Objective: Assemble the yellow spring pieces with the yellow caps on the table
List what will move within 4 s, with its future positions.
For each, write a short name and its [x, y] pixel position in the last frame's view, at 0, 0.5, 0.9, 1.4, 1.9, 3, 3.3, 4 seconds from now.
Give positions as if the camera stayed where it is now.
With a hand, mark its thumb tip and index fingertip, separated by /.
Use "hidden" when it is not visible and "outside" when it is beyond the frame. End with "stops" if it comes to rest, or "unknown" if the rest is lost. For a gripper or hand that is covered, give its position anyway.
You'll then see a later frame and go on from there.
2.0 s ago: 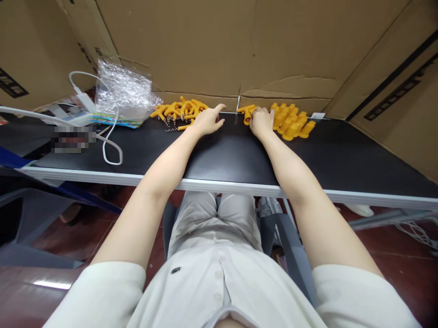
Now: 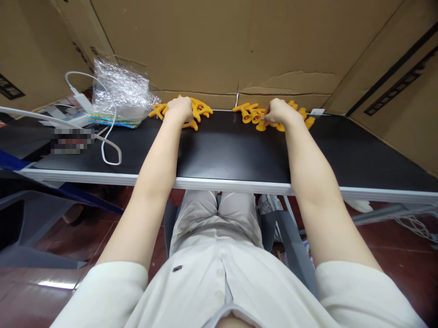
yellow T-handle spring piece: hidden [194, 112] [206, 103] [218, 97] [217, 96] [218, 117] stops
yellow flared cap: [261, 124] [256, 124] [247, 122] [235, 121] [233, 120] [237, 117] [237, 114] [237, 112]
left hand: [190, 122]/[191, 111] [192, 128]/[192, 118] [206, 113]/[205, 107] [218, 94]/[215, 96] [220, 93]/[217, 94] [213, 126]/[216, 117] [210, 125]/[215, 114] [211, 122]/[215, 115]

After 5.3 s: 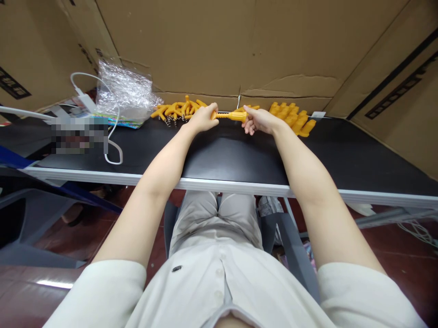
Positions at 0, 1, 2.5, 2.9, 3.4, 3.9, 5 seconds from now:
yellow T-handle spring piece: [218, 116] [218, 116] [217, 115] [217, 116] [218, 116] [219, 114] [241, 98]
yellow flared cap: [237, 116] [237, 115] [236, 114] [235, 115] [236, 116] [237, 114] [256, 102]
left hand: [213, 124]/[218, 116] [217, 122]/[216, 115] [216, 123]/[215, 116] [216, 123]/[216, 116] [217, 123]/[216, 116] [218, 122]/[217, 114] [213, 125]/[218, 106]
right hand: [238, 99]/[237, 123] [235, 112]/[242, 113] [236, 104]/[240, 114] [233, 113]/[239, 116] [234, 108]/[240, 113] [236, 103]/[237, 115] [253, 93]/[254, 100]

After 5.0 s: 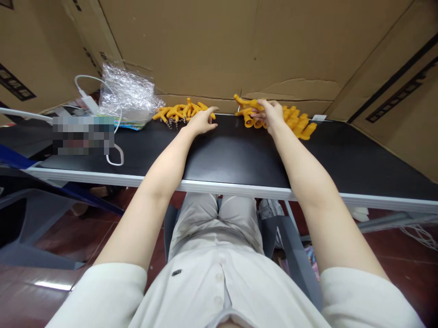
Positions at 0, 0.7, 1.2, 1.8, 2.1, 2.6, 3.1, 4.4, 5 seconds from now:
yellow T-handle spring piece: [242, 101] [239, 110] [236, 112] [237, 112] stops
yellow flared cap: [257, 106] [243, 119] [241, 120] [243, 120] [244, 120] [245, 121] [245, 121] hidden hidden
yellow T-handle spring piece: hidden hidden hidden hidden hidden hidden hidden [187, 111] [191, 96]
yellow flared cap: hidden hidden hidden hidden hidden [286, 130] [288, 130] [238, 126] [234, 127]
left hand: [214, 127]/[219, 109] [215, 127]/[218, 119] [216, 127]/[218, 121] [216, 126]/[219, 121] [216, 126]/[219, 121] [216, 125]/[219, 120] [213, 123]/[217, 120] [195, 121]/[195, 118] [200, 97]/[196, 99]
right hand: [254, 96]/[255, 103] [240, 123]/[242, 114] [239, 123]/[238, 115] [242, 124]/[236, 124] [244, 123]/[240, 124] [244, 124]/[246, 113] [287, 124]/[293, 117] [236, 122]/[233, 118] [233, 131]/[231, 124]

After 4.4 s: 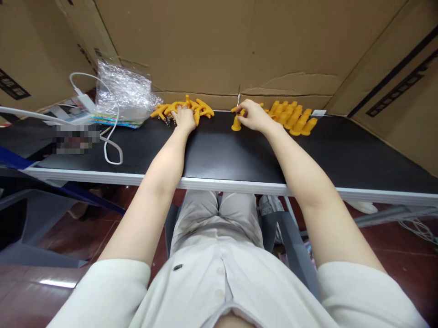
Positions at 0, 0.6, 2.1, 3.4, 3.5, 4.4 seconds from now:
yellow T-handle spring piece: [185, 108] [190, 93] [219, 116] [217, 114] stops
yellow flared cap: [237, 122] [233, 124] [235, 118] [234, 115] [235, 117] [232, 114]
left hand: [194, 119]/[194, 115] [199, 93]/[194, 95] [222, 122]/[224, 103] [210, 122]/[216, 114] [210, 123]/[216, 115] [213, 122]/[213, 117]
right hand: [235, 118]/[232, 114] [232, 127]/[230, 121] [236, 123]/[232, 117] [233, 102]/[237, 118] [236, 107]/[238, 119] [231, 114]/[238, 113]

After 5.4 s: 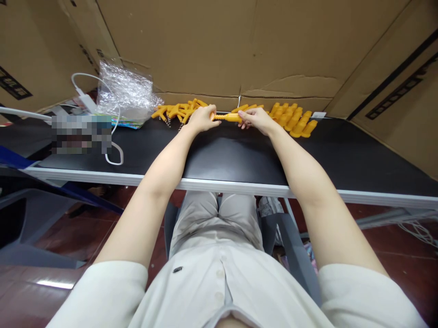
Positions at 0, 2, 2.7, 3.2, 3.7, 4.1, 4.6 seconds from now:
yellow T-handle spring piece: [217, 117] hidden [234, 110] stops
yellow flared cap: hidden hidden hidden hidden [274, 125] [252, 129] [241, 130]
left hand: [217, 124]/[216, 117] [212, 119]/[216, 111] [211, 118]/[215, 113] [211, 118]/[214, 113] [200, 115]/[204, 110] [196, 124]/[201, 116] [200, 125]/[200, 113]

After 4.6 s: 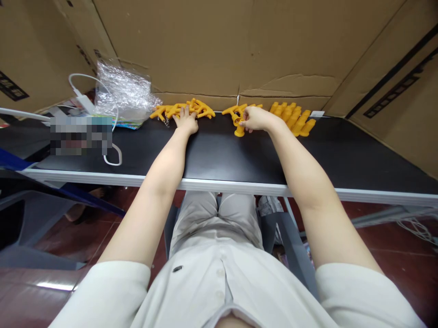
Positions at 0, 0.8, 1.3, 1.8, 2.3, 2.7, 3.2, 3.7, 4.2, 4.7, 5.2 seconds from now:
yellow T-handle spring piece: hidden [191, 107] [182, 89] [195, 99] [196, 103] [198, 95] [214, 99] [214, 101] [218, 114] stops
yellow flared cap: [240, 129] [239, 129] [240, 129] [239, 129] [239, 129] [235, 127] [233, 121] stops
left hand: [199, 124]/[199, 113] [205, 120]/[204, 120] [184, 97]/[188, 91] [201, 106]/[203, 106] [202, 111]/[200, 111] [204, 104]/[203, 103] [221, 106]/[217, 105] [220, 108]/[219, 105] [218, 121]/[218, 103] [210, 126]/[214, 119] [210, 125]/[214, 117]
right hand: [239, 125]/[237, 124] [235, 124]/[236, 123] [238, 125]/[237, 122] [236, 127]/[238, 125] [234, 127]/[239, 123] [236, 129]/[235, 122] [236, 128]/[232, 122] [236, 128]/[233, 122] [234, 126]/[231, 120] [230, 126]/[235, 116] [234, 106]/[238, 121]

